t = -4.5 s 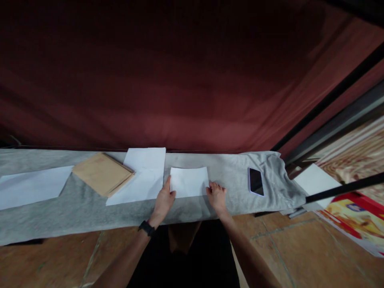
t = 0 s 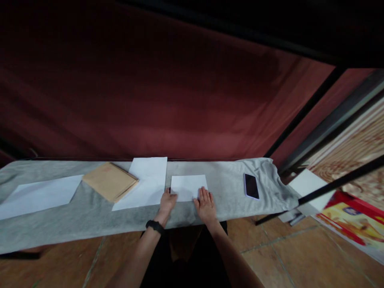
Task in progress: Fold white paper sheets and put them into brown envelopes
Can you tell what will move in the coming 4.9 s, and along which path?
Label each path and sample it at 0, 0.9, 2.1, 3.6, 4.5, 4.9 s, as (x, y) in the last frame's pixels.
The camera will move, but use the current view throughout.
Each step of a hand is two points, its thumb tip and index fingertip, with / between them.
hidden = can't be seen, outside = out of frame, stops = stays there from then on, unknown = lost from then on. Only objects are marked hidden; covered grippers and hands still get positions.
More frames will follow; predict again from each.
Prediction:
right hand: (196, 200)/(200, 190) (205, 194)/(206, 192) (203, 199)/(206, 189) (204, 184)/(207, 177) (199, 188)/(201, 180) (199, 188)/(201, 179)

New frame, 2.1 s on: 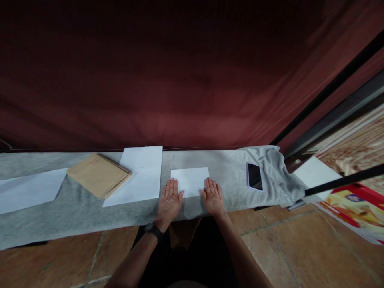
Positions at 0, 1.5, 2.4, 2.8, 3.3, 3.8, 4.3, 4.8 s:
left hand: (181, 193)/(176, 181) (184, 181)/(181, 171) (192, 180)/(192, 171) (187, 177)/(185, 167) (193, 203)/(195, 190) (192, 210)/(193, 197) stops
right hand: (202, 191)/(205, 180) (203, 176)/(207, 168) (197, 180)/(200, 170) (197, 180)/(200, 170) (197, 180)/(200, 171) (186, 194)/(181, 187) (178, 183)/(172, 179) (180, 195)/(174, 188)

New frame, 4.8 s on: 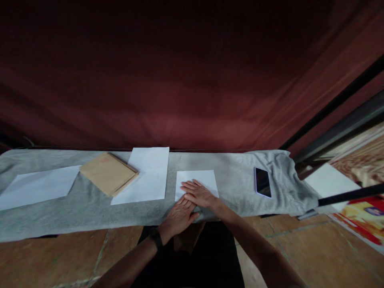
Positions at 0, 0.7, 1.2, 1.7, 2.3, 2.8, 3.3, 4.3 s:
left hand: (198, 215)/(200, 201) (205, 195)/(209, 187) (212, 180)/(214, 172) (214, 200)/(218, 192) (207, 213)/(211, 200) (194, 216)/(193, 198) (195, 218)/(195, 201) (187, 190)/(184, 190)
right hand: (185, 197)/(180, 189) (207, 208)/(203, 197) (213, 202)/(208, 198) (218, 198)/(215, 205) (209, 204)/(207, 193) (211, 204)/(214, 192) (195, 204)/(196, 191) (199, 202)/(203, 188)

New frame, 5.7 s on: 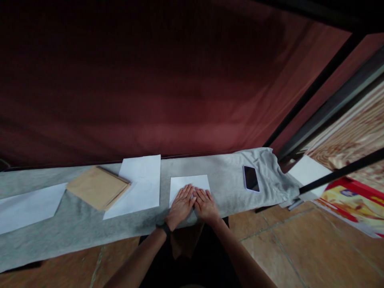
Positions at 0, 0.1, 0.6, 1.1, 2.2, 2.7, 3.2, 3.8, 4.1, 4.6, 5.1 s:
left hand: (194, 199)/(194, 188) (193, 195)/(193, 185) (191, 194)/(194, 184) (193, 210)/(199, 200) unknown
right hand: (195, 203)/(192, 192) (195, 203)/(193, 193) (200, 198)/(196, 191) (197, 186)/(194, 178) (201, 211)/(199, 200) (199, 208)/(198, 194) (198, 199)/(195, 188) (204, 194)/(198, 186) (209, 196)/(198, 192) (210, 194)/(200, 189) (207, 211)/(195, 200)

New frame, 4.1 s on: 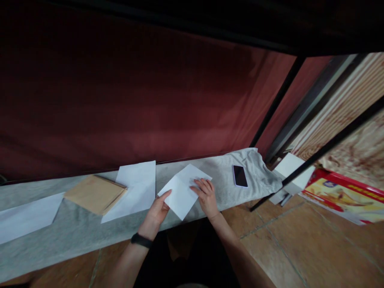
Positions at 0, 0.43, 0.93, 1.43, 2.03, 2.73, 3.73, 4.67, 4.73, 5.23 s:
left hand: (173, 193)/(172, 188) (175, 195)/(173, 189) (177, 205)/(173, 202) (171, 206)/(168, 198) (177, 196)/(172, 186) (188, 196)/(190, 187) (174, 203)/(183, 197) unknown
right hand: (200, 192)/(190, 189) (201, 190)/(192, 187) (200, 209)/(189, 199) (199, 203)/(193, 196) (198, 193)/(198, 187) (188, 195)/(190, 186) (192, 201)/(195, 189) (196, 186)/(194, 184) (196, 186)/(194, 183) (187, 200)/(188, 190)

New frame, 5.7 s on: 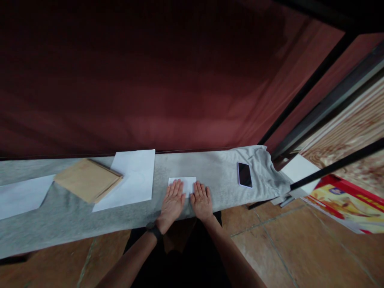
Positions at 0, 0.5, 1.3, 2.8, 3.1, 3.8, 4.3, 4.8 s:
folded white paper sheet: (182, 187) (183, 187) (179, 174) (184, 189) stops
left hand: (183, 195)/(182, 184) (180, 197)/(179, 185) (173, 195)/(167, 181) (185, 200)/(185, 188) (190, 201)/(191, 189) (191, 201)/(192, 188) (189, 193)/(190, 181) (180, 195)/(178, 183)
right hand: (193, 195)/(194, 184) (188, 193)/(188, 183) (190, 172)/(186, 172) (191, 196)/(190, 186) (192, 197)/(190, 187) (195, 198)/(195, 187) (195, 197)/(195, 186) (189, 193)/(190, 183)

